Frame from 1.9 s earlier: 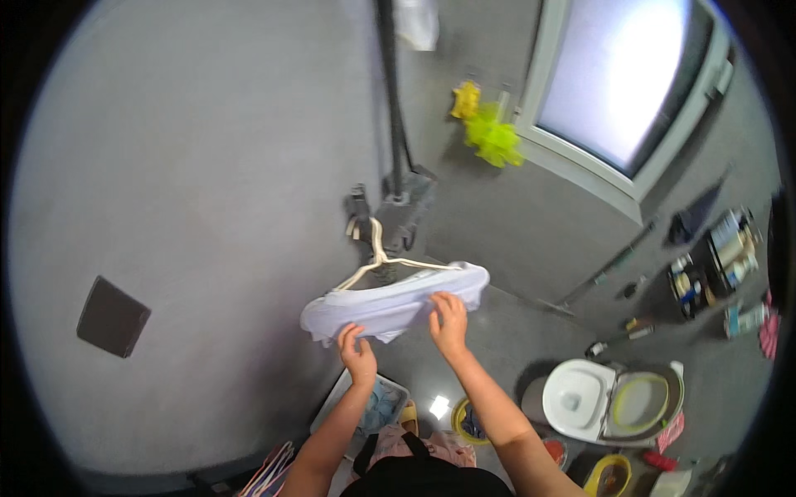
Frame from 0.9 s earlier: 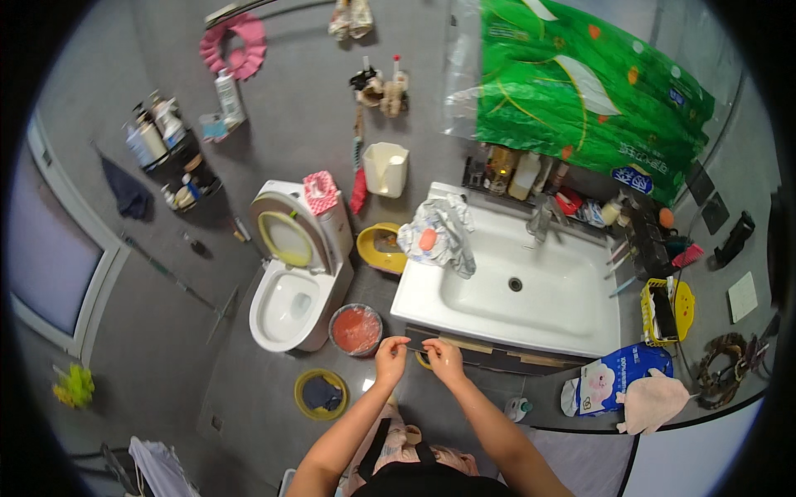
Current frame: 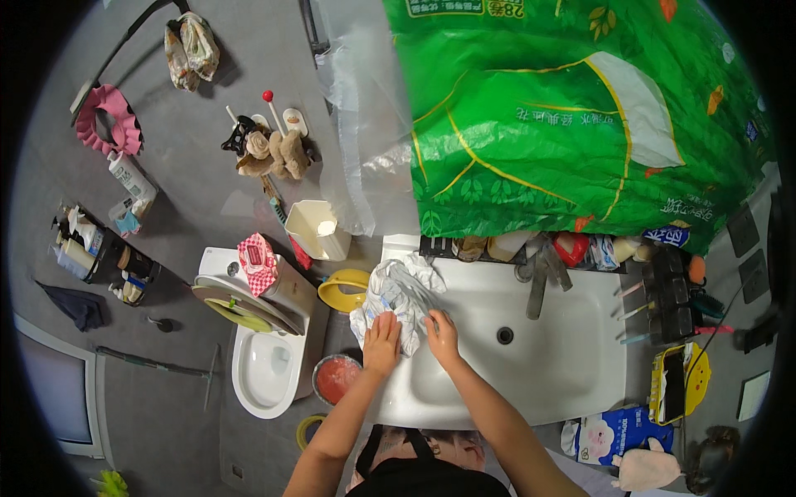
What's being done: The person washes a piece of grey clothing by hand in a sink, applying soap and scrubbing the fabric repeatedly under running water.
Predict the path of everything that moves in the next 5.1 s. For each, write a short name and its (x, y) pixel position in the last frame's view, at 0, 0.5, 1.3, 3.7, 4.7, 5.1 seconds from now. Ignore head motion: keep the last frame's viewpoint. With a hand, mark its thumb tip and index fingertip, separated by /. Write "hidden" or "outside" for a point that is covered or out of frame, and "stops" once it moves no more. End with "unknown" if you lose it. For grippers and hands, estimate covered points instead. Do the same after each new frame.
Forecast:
grey garment: (417, 302) (500, 362) (540, 360) (528, 348) stops
left hand: (397, 341)/(399, 323) (452, 357)/(457, 329) (510, 360)/(510, 345) (509, 328)/(515, 326) stops
right hand: (428, 320)/(431, 312) (507, 337)/(501, 333) (535, 354)/(529, 348) (551, 287)/(548, 270) (553, 281)/(547, 268) (550, 276)/(545, 260)

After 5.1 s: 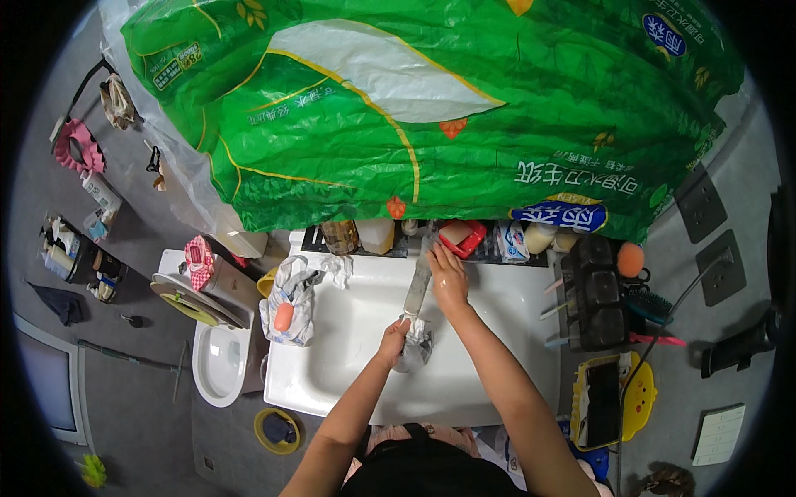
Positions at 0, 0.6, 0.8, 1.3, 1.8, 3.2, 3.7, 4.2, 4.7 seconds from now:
grey garment: (415, 345) (418, 344) (417, 343) (416, 342) (416, 344) (408, 340) (392, 330) (400, 329) (403, 332)
left hand: (407, 321)/(415, 324) (410, 319)/(416, 321) (408, 320)/(414, 321) (406, 319)/(412, 323) (407, 318)/(413, 323) (383, 334)/(380, 324) (338, 350)/(341, 349) (298, 322)/(287, 308) (288, 324)/(274, 315)
right hand: (439, 270)/(433, 252) (440, 266)/(431, 252) (435, 266)/(430, 252) (435, 267)/(430, 250) (434, 262)/(429, 248) (434, 320)/(444, 310) (415, 307)/(398, 306) (424, 310)/(403, 304) (436, 311)/(406, 307)

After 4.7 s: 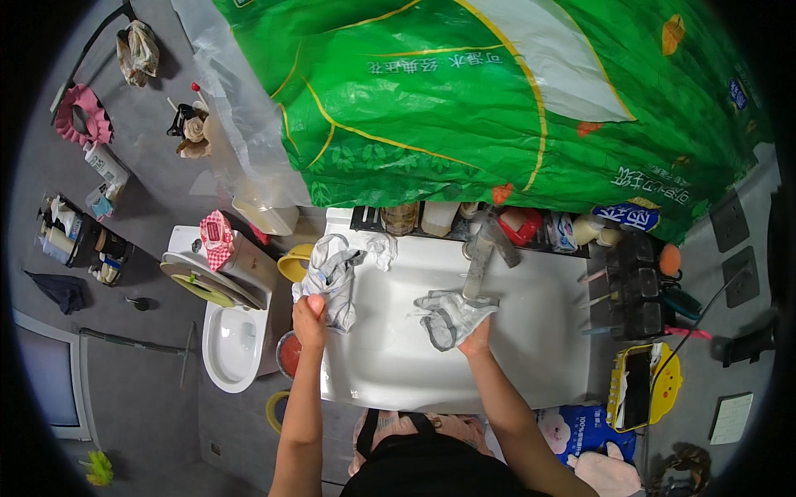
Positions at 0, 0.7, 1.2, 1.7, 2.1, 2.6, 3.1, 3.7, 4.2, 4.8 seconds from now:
orange soap bar: (315, 304) (404, 318) (464, 324) hidden hidden hidden hidden hidden hidden (470, 315)
left hand: (322, 309)/(307, 299) (477, 336)/(463, 319) (434, 313)/(443, 314) (468, 334)/(463, 325) (451, 319)/(447, 304) (446, 309)/(452, 310) (459, 320)/(451, 321) (459, 319)/(459, 326) (473, 332)/(468, 319) (425, 321)/(430, 313)
right hand: (486, 297)/(457, 292) (473, 316)/(460, 312) (465, 305)/(453, 303) (477, 302)/(455, 304) (465, 308)/(448, 305) (458, 318)/(452, 315) (456, 308)/(439, 314) (458, 314)/(449, 315) (469, 307)/(458, 307) (475, 298)/(460, 295)

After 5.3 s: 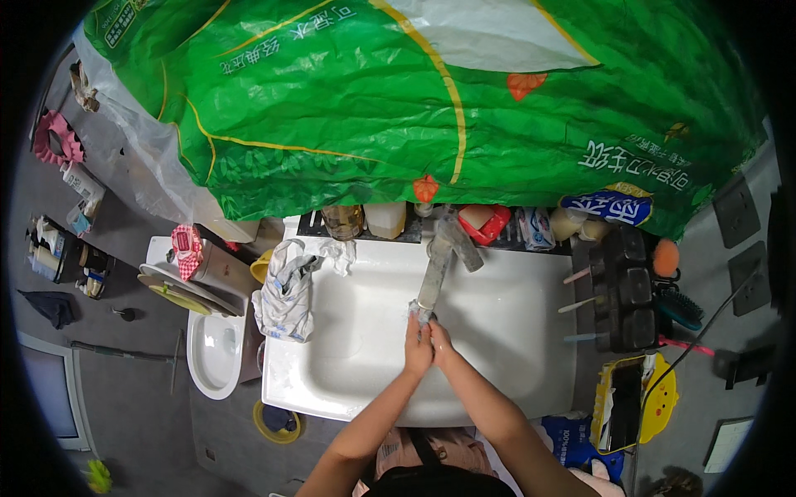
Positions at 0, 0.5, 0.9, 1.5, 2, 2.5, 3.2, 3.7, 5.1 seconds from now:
grey garment: (422, 317) (432, 324) (429, 330) (441, 326) (426, 314) (420, 317) (425, 328) (430, 322) (424, 329)
left hand: (425, 326)/(418, 313) (441, 342)/(438, 326) (429, 329)/(430, 335) (445, 336)/(441, 321) (432, 327)/(427, 313) (425, 325)/(420, 312) (419, 316)/(417, 303) (434, 334)/(428, 317) (416, 315)/(417, 305)

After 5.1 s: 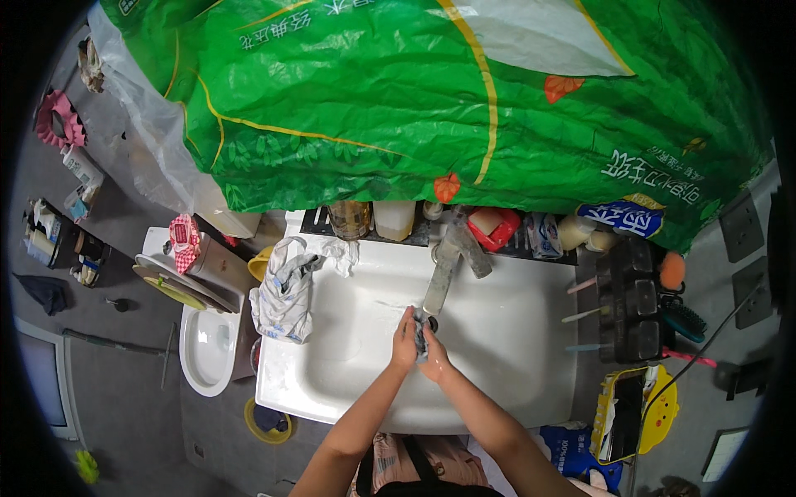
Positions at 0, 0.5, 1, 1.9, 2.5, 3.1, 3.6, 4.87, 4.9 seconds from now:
grey garment: (420, 334) (424, 334) (428, 332) (442, 342) (417, 353) (421, 363) (430, 357) (399, 343) (397, 351)
left hand: (412, 321)/(413, 310) (414, 331)/(414, 320) (414, 320)/(427, 318) (446, 365)/(435, 345) (415, 350)/(410, 338) (416, 346)/(410, 353) (427, 361)/(425, 347) (401, 349)/(391, 333) (395, 346)/(385, 330)
right hand: (426, 325)/(413, 323) (443, 313)/(428, 315) (454, 329)/(455, 323) (450, 338)/(425, 337) (422, 351)/(410, 349) (432, 355)/(413, 353) (438, 348)/(419, 345) (412, 340)/(402, 339) (409, 342)/(397, 340)

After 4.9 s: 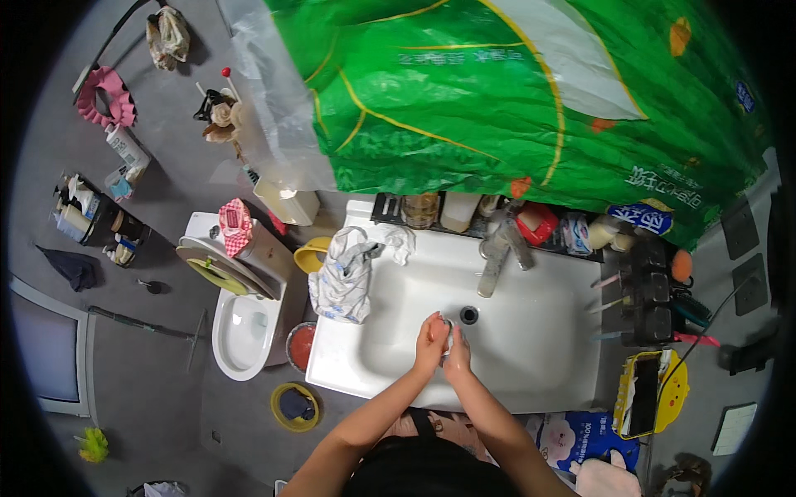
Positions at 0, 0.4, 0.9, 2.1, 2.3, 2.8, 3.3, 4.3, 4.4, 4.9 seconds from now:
grey garment: (446, 334) (425, 332) (425, 328) (466, 347) (465, 358) (475, 346) (471, 364) (450, 354) (468, 354) (470, 349)
orange soap bar: hidden (365, 306) (333, 302) (346, 303) stops
left hand: (446, 329)/(436, 315) (374, 301)/(375, 304) (373, 301)/(362, 283) (494, 338)/(482, 351) (469, 317)/(465, 331) (520, 358)/(508, 361) (475, 321)/(468, 337) (484, 344)/(478, 349) (473, 338)/(470, 344) (461, 321)/(458, 329)
right hand: (458, 327)/(446, 325) (454, 320)/(445, 314) (447, 311)/(435, 305) (483, 334)/(464, 339) (484, 327)/(467, 339) (495, 326)/(485, 332) (482, 332)/(460, 345) (471, 333)/(457, 336) (466, 333)/(452, 339) (483, 326)/(468, 329)

